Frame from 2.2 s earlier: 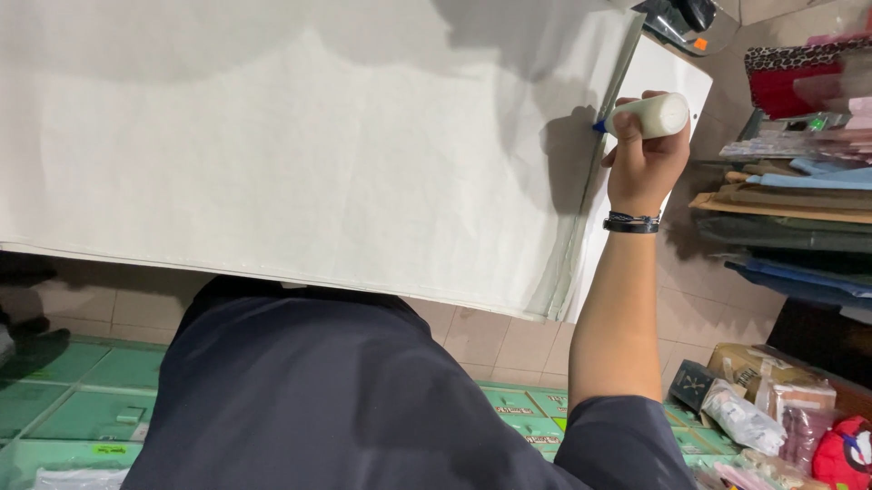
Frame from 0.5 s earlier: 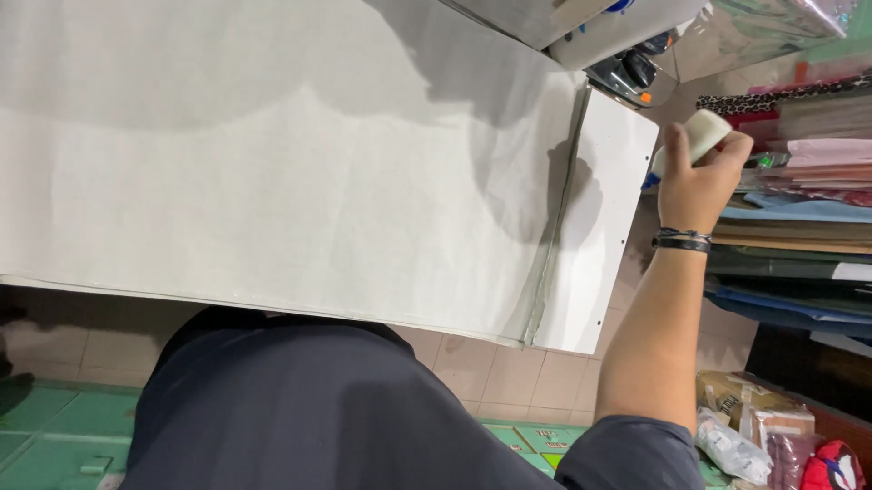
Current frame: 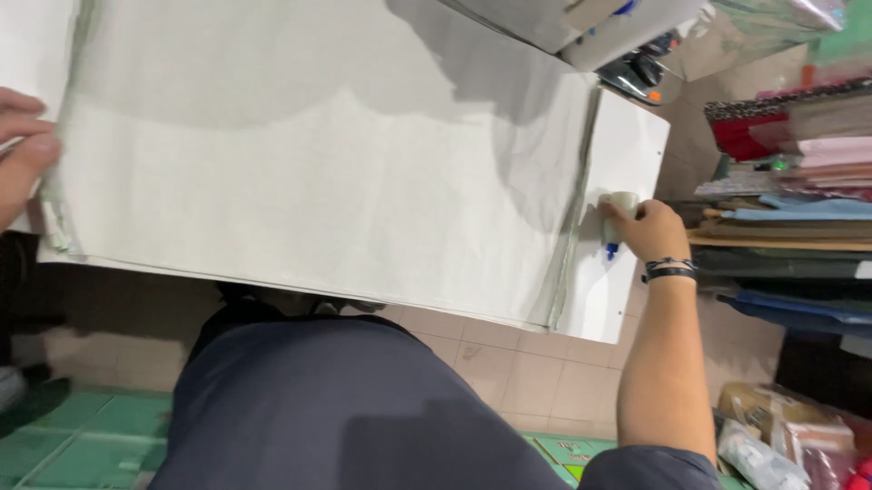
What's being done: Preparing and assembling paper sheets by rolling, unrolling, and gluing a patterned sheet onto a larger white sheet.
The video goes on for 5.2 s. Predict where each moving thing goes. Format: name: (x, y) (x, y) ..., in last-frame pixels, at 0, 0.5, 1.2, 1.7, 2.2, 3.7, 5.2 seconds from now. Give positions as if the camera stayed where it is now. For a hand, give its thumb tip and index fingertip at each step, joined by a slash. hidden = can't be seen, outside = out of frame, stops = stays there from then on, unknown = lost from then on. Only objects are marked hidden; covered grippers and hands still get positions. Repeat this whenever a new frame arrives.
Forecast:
green and blue patterned paper sheet with white back: (327, 143) (327, 143) (301, 118) (281, 117) (390, 153) (420, 150) (413, 150)
left hand: (49, 138)/(55, 134) (80, 143)/(85, 139) (105, 182)/(82, 140) (98, 179)/(72, 115) (259, 233)/(269, 196) (355, 316)/(394, 279) (337, 347)/(396, 288)
right hand: (609, 208)/(634, 218) (464, 153)/(479, 142) (118, 152)/(152, 172) (239, 176)/(252, 192) (414, 232)/(419, 237) (410, 254)/(415, 240) (410, 238)/(414, 239)

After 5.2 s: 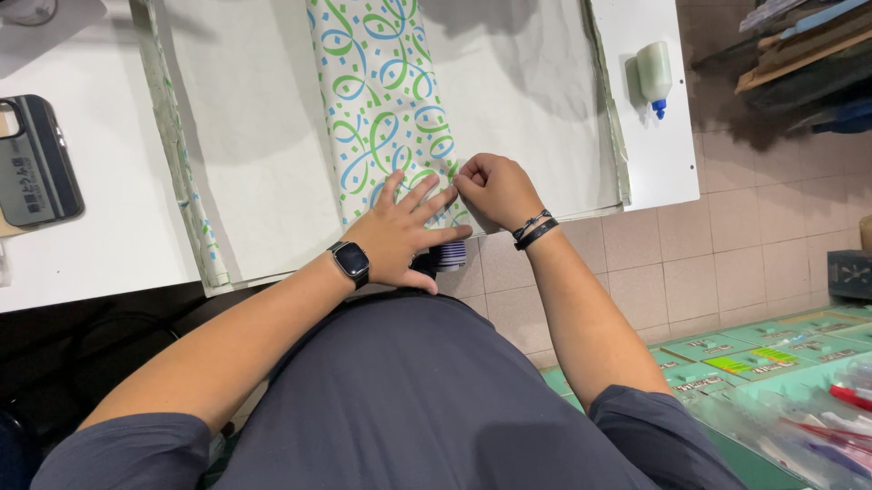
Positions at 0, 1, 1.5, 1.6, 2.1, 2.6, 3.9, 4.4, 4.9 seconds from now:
green and blue patterned paper sheet with white back: (429, 102) (423, 103) (423, 112) (421, 113) (426, 114) (425, 116) (431, 97) (422, 119) (408, 119)
left hand: (437, 297)/(465, 229) (431, 296)/(462, 233) (393, 295)/(412, 234) (381, 293)/(400, 238) (339, 294)/(362, 265) (346, 243)/(331, 258) (345, 249)/(328, 242) (345, 250)/(324, 252) (320, 247)/(318, 263)
right hand: (459, 182)/(463, 182) (459, 179)/(464, 183) (459, 180)/(463, 182) (459, 180)/(464, 183) (461, 180)/(466, 183) (433, 200)/(439, 191) (323, 138)/(357, 114) (300, 38)/(341, 21) outside

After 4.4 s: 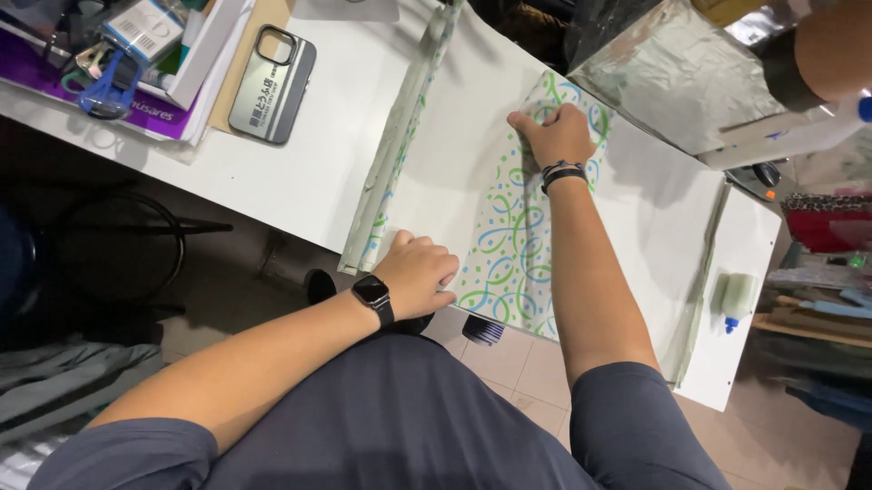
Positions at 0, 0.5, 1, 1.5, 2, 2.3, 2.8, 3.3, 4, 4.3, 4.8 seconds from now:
green and blue patterned paper sheet with white back: (552, 225) (539, 217) (567, 214) (566, 212) (566, 212) (562, 205) (556, 206) (561, 205) (562, 207) (564, 215) (558, 214)
left hand: (450, 294)/(438, 288) (431, 280)/(425, 293) (449, 290)/(442, 288) (473, 257)/(452, 281) (562, 270)/(571, 270) (554, 264)/(527, 278) (553, 258)/(539, 277) (537, 296)/(547, 283) (475, 319)/(508, 283) (486, 280)/(491, 251) (471, 267)/(476, 242)
right hand: (510, 120)/(548, 128) (534, 63)/(563, 101) (527, 151)/(544, 148) (733, 301)/(717, 300) (673, 391)/(668, 385) (668, 387)/(662, 379) (652, 380)/(656, 371) (647, 378)/(650, 371) (646, 380)/(650, 376) stops

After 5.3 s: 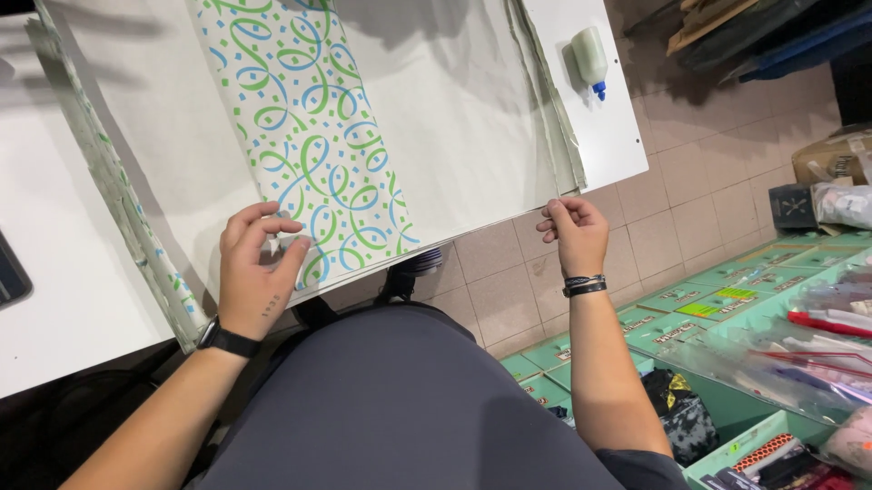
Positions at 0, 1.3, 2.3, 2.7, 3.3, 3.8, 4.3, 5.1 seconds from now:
green and blue patterned paper sheet with white back: (377, 120) (348, 117) (347, 131) (352, 138) (350, 130) (348, 130) (347, 128) (339, 121)
left hand: (306, 241)/(300, 232) (431, 228)/(430, 237) (391, 248)/(386, 255) (389, 247)/(383, 257) (389, 247)/(391, 241) (398, 247)/(401, 243) (415, 246)/(415, 250) (411, 238)/(462, 233)
right hand: (552, 205)/(554, 203) (452, 242)/(452, 237) (401, 220)/(408, 168) (401, 221)/(406, 167) (402, 227)/(408, 168) (408, 252)/(411, 166) (456, 241)/(473, 153) (448, 164)/(498, 100)

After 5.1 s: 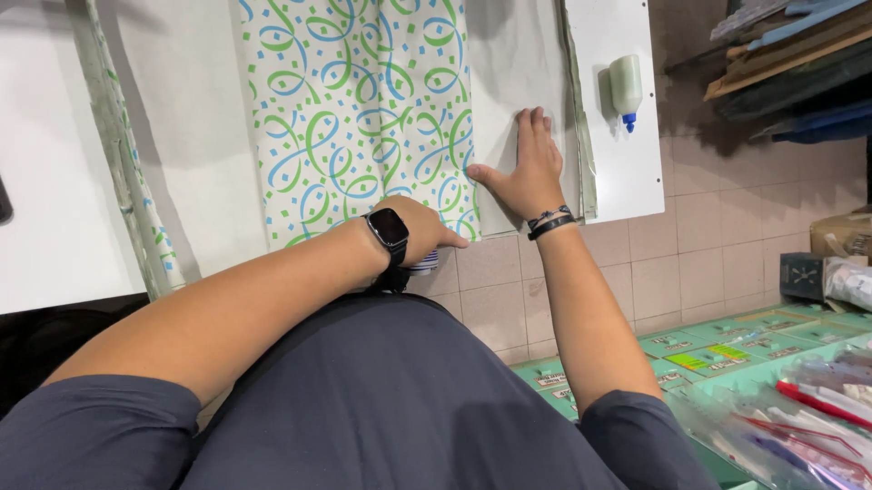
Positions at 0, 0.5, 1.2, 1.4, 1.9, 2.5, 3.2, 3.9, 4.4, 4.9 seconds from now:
green and blue patterned paper sheet with white back: (361, 102) (361, 99) (364, 108) (364, 107) (364, 104) (357, 121) (383, 156) (389, 124) (398, 121) (398, 121)
left hand: (411, 235)/(464, 239) (398, 228)/(455, 228) (417, 262)/(437, 250) (417, 257)/(434, 253) (361, 244)/(373, 243) (256, 213)/(217, 171) (292, 71)/(295, 48) (338, 213)/(342, 169) (333, 216)/(339, 152) (343, 204)/(334, 148)
right hand: (463, 167)/(527, 111) (454, 53)/(539, 13) outside outside (463, 95)/(473, 61) (461, 179)/(468, 185) (354, 255)/(340, 289) (347, 198)/(346, 165) (336, 209)/(344, 147) (356, 196)/(392, 130)

